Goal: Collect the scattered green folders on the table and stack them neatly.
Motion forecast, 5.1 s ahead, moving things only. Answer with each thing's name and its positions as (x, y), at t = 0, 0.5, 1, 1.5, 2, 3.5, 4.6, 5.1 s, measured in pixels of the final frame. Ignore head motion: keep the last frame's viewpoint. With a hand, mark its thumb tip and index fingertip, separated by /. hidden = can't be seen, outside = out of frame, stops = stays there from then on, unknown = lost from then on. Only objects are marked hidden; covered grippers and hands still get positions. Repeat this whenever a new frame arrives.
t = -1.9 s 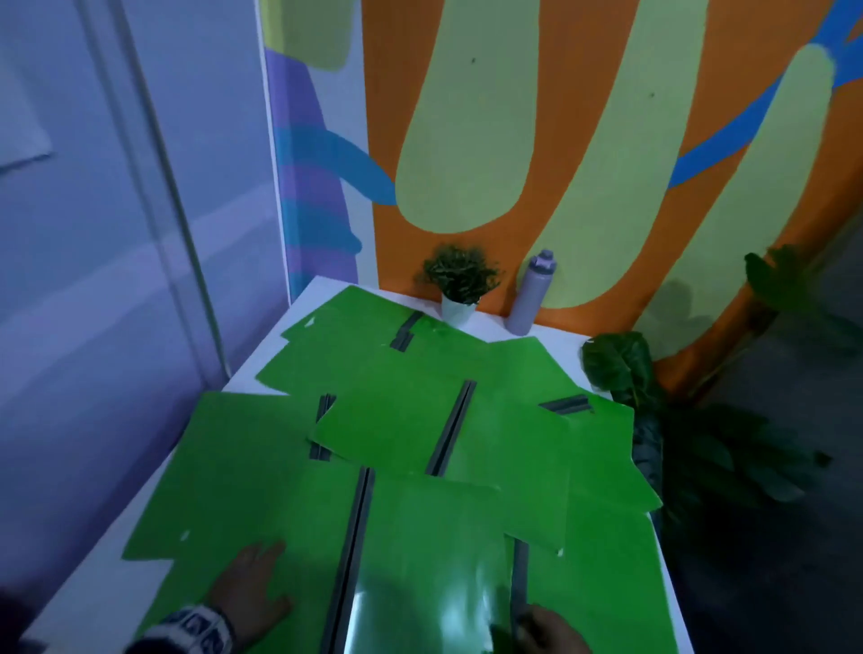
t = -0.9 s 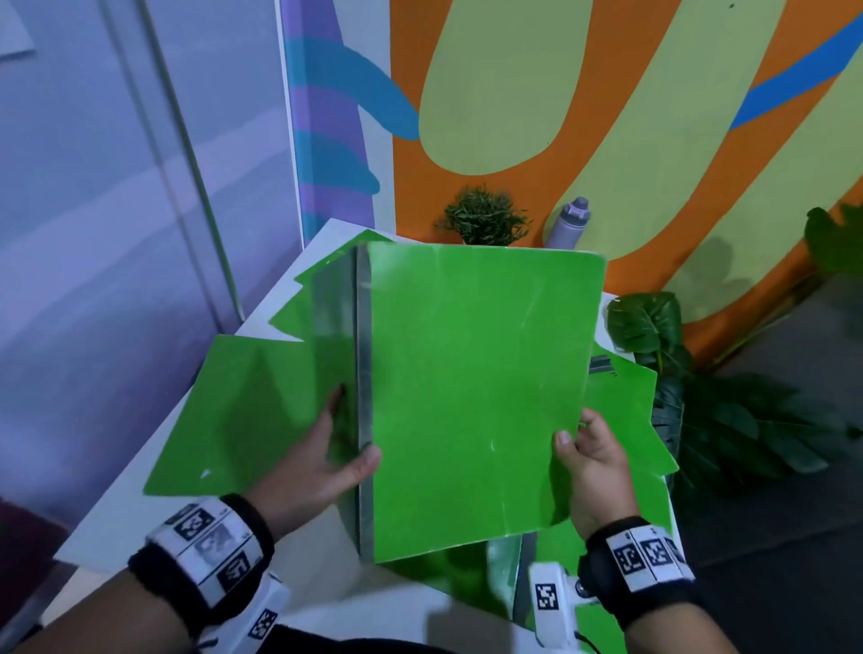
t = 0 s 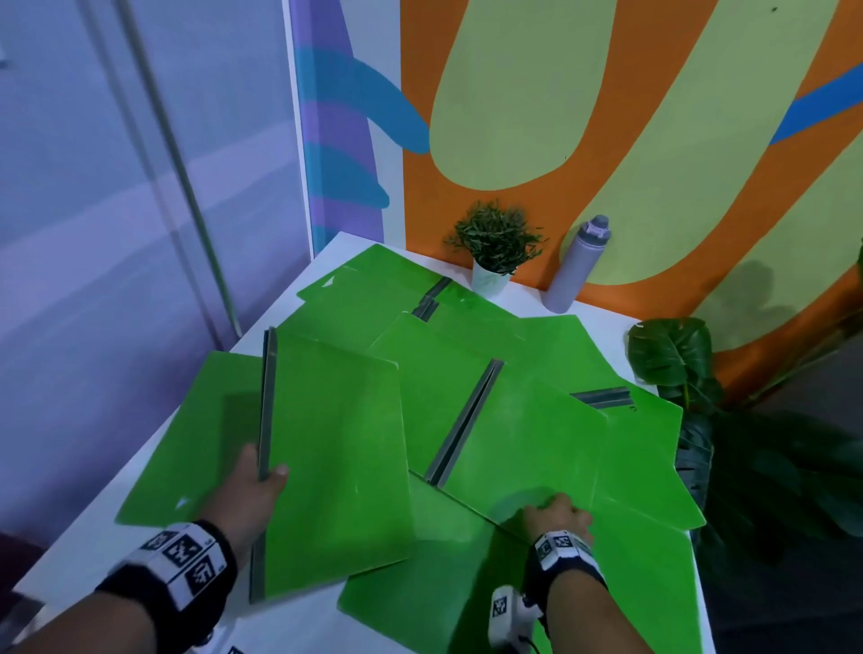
green folder with grey spine: (334, 465) (315, 460) (301, 449) (314, 454) (298, 413) hidden hidden hidden
green folder with grey spine: (465, 422) (464, 419) (485, 448) (516, 464) (486, 391) (453, 542) (481, 562) (520, 609)
green folder with grey spine: (216, 438) (216, 438) (216, 438) (216, 438) (216, 438) (216, 438) (299, 438) (398, 545)
left hand: (287, 467)/(261, 442) (266, 467)/(246, 451) (252, 451)/(232, 438) (263, 457)/(239, 436) (257, 428)/(252, 414) (367, 531)/(361, 487) (259, 443)/(257, 445) (291, 558)/(306, 522)
right hand: (526, 515)/(547, 507) (443, 513)/(444, 442) (478, 545)/(479, 507) (475, 521)/(502, 514) (514, 416)/(518, 420) (536, 551)/(552, 532) (569, 597)/(587, 580) (519, 564)/(546, 571)

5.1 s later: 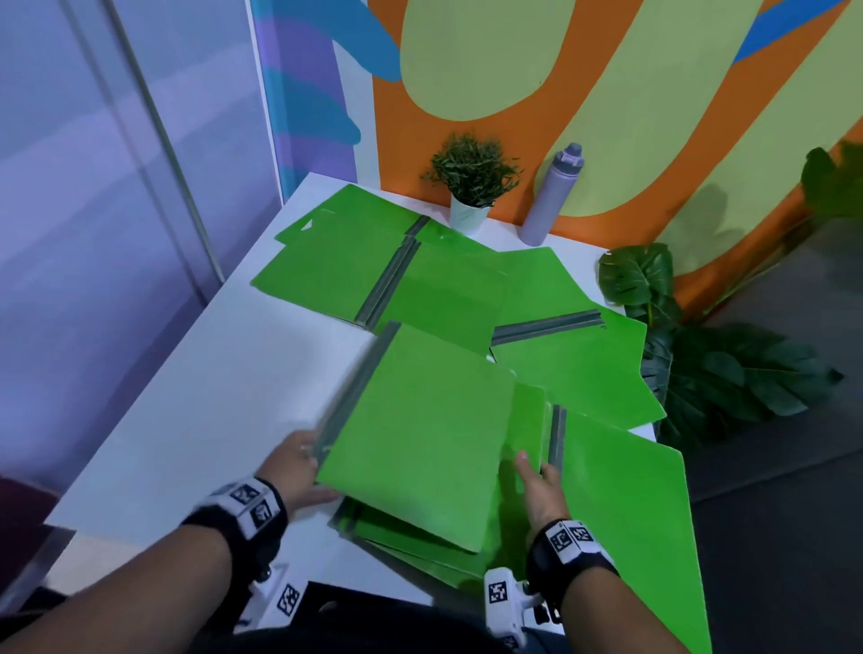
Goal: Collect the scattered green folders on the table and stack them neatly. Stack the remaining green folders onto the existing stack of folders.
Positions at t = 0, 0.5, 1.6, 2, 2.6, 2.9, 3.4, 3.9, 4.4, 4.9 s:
green folder with grey spine: (418, 434) (442, 427) (415, 419) (395, 364) (371, 283) (352, 258) (329, 276) hidden hidden hidden
green folder with grey spine: (573, 492) (573, 492) (524, 485) (525, 450) (586, 307) (636, 160) (533, 242) (443, 320) (356, 319) (341, 331)
left hand: (313, 467)/(321, 439) (376, 437)/(359, 417) (348, 424)/(331, 408) (325, 377)/(311, 362) (303, 332)/(294, 317) (291, 321)/(286, 298) (301, 320)/(296, 316) (332, 332)/(340, 331) (284, 351)/(269, 338) (269, 367)/(261, 357)
right hand: (517, 452)/(537, 458) (525, 458)/(530, 438) (613, 568)/(654, 570) (673, 504)/(670, 486) (665, 331)/(673, 297) (697, 268)/(699, 217) (603, 291)/(603, 265) (487, 368)/(483, 359) (474, 352)/(485, 335) (460, 361)/(464, 340)

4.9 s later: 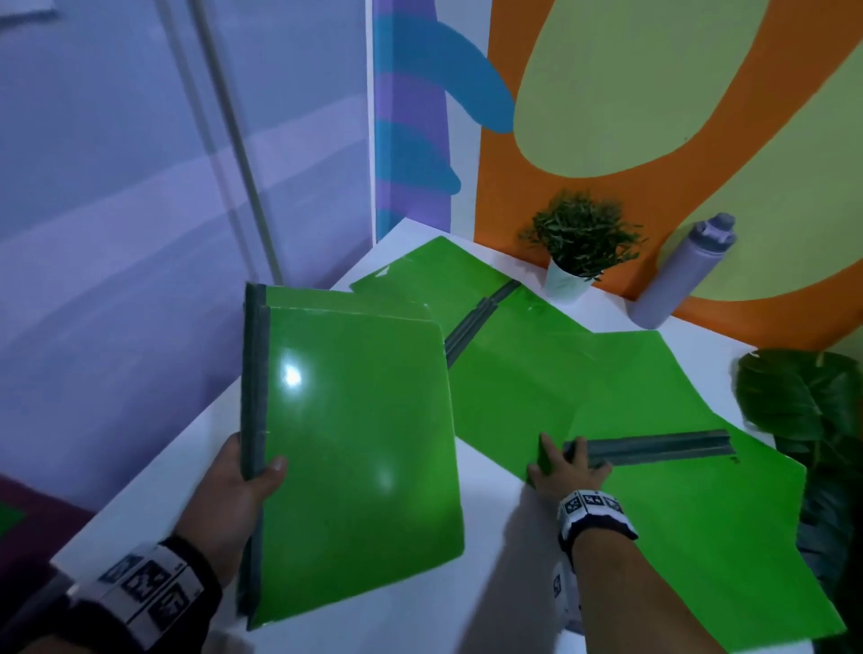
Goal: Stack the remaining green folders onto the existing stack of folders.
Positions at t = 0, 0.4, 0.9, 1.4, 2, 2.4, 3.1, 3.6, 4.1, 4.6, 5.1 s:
green folder with grey spine: (353, 458) (366, 489) (433, 615) outside outside outside hidden hidden hidden hidden hidden
green folder with grey spine: (465, 344) (500, 481) (305, 518) (355, 547) (368, 472) (421, 523) (444, 546) (383, 514) (399, 517) hidden hidden
green folder with grey spine: (645, 448) (665, 580) outside outside outside outside outside outside outside outside outside
green folder with grey spine: (485, 287) (469, 362) (165, 580) stops
left hand: (284, 456)/(280, 440) (297, 479)/(288, 453) (371, 588)/(367, 540) (350, 619)/(323, 571) (283, 456)/(279, 461) (303, 508)/(317, 497) (357, 539)/(358, 540) (315, 516)/(310, 509) (334, 529)/(315, 519) (379, 559)/(313, 529) (414, 594)/(401, 530)
right hand: (526, 468)/(537, 439) (515, 605)/(524, 547) outside/(566, 629) outside outside outside (577, 603)/(590, 570) outside/(565, 638) (750, 650)/(753, 542) outside (596, 640)/(625, 621)

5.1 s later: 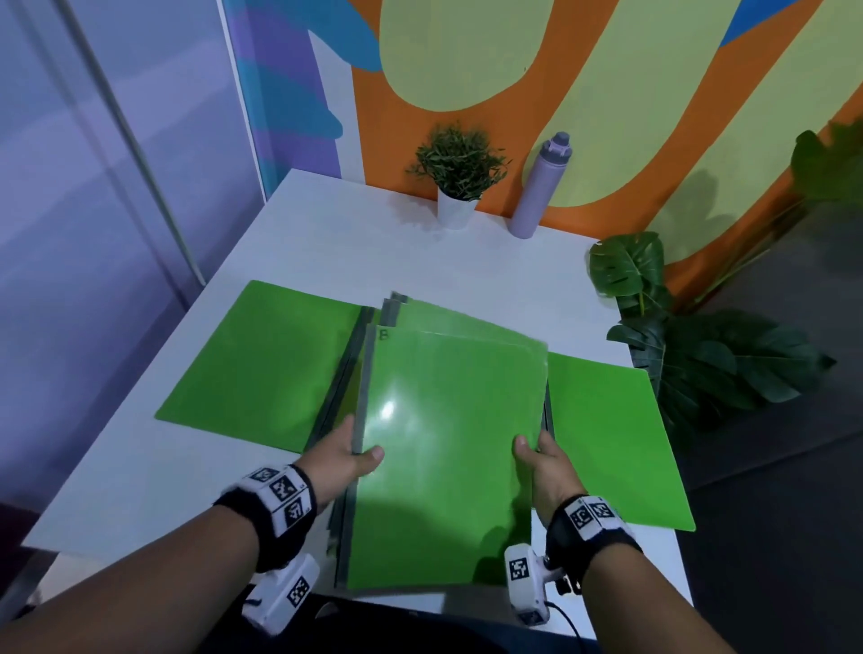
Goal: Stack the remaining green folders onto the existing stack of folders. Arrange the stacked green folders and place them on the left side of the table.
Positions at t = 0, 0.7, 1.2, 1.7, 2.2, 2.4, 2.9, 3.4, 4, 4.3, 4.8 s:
green folder with grey spine: (445, 458) (475, 473) (471, 477) (505, 488) hidden hidden hidden hidden hidden hidden hidden
green folder with grey spine: (337, 378) (307, 395) (346, 363) (421, 452) (406, 427) (372, 448) (356, 445) (359, 443) hidden hidden hidden
green folder with grey spine: (573, 432) (573, 432) (573, 432) (573, 432) (573, 432) (553, 425) (566, 381) (434, 324) (408, 412) (464, 409) (497, 493)
left hand: (386, 445)/(363, 416) (285, 465)/(262, 468) (248, 336)/(248, 341) (309, 450)/(322, 445) (344, 433)/(317, 419) (310, 453)/(286, 444) (296, 455)/(260, 455) (328, 411)/(302, 441) (338, 419)/(330, 386) (349, 392)/(349, 356) (338, 305)/(343, 310)
right hand: (515, 437)/(533, 427) (545, 458)/(566, 451) (547, 472)/(562, 466) (530, 440)/(541, 453) (491, 427)/(497, 415) (540, 488)/(558, 479) (587, 430)/(580, 435) (473, 402)/(492, 360) (480, 408)/(507, 371) (502, 396)/(510, 359) (535, 369)/(537, 337)

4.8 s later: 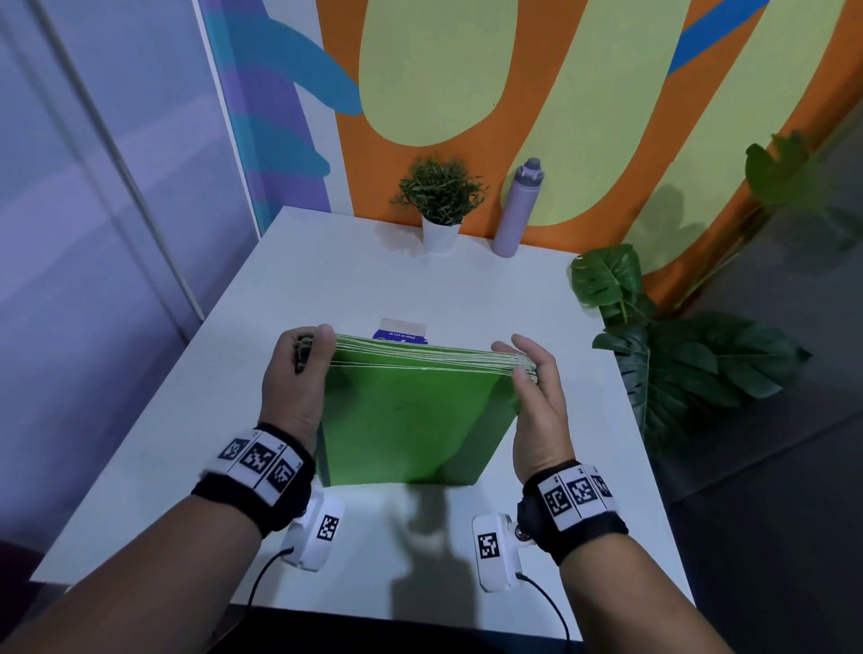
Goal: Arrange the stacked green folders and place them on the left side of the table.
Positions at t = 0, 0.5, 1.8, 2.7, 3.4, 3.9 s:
green folder with grey spine: (411, 418) (408, 430) (421, 396) (344, 354) (331, 282) (334, 279)
left hand: (325, 323)/(330, 329) (338, 354)/(323, 330) (351, 439)/(328, 411) (306, 436)/(294, 447) (311, 339)/(291, 340) (301, 341)/(292, 345)
right hand: (510, 373)/(510, 344) (522, 374)/(538, 338) (484, 435)/(490, 426) (437, 425)/(445, 417) (449, 427)/(448, 410) (450, 433)/(449, 414)

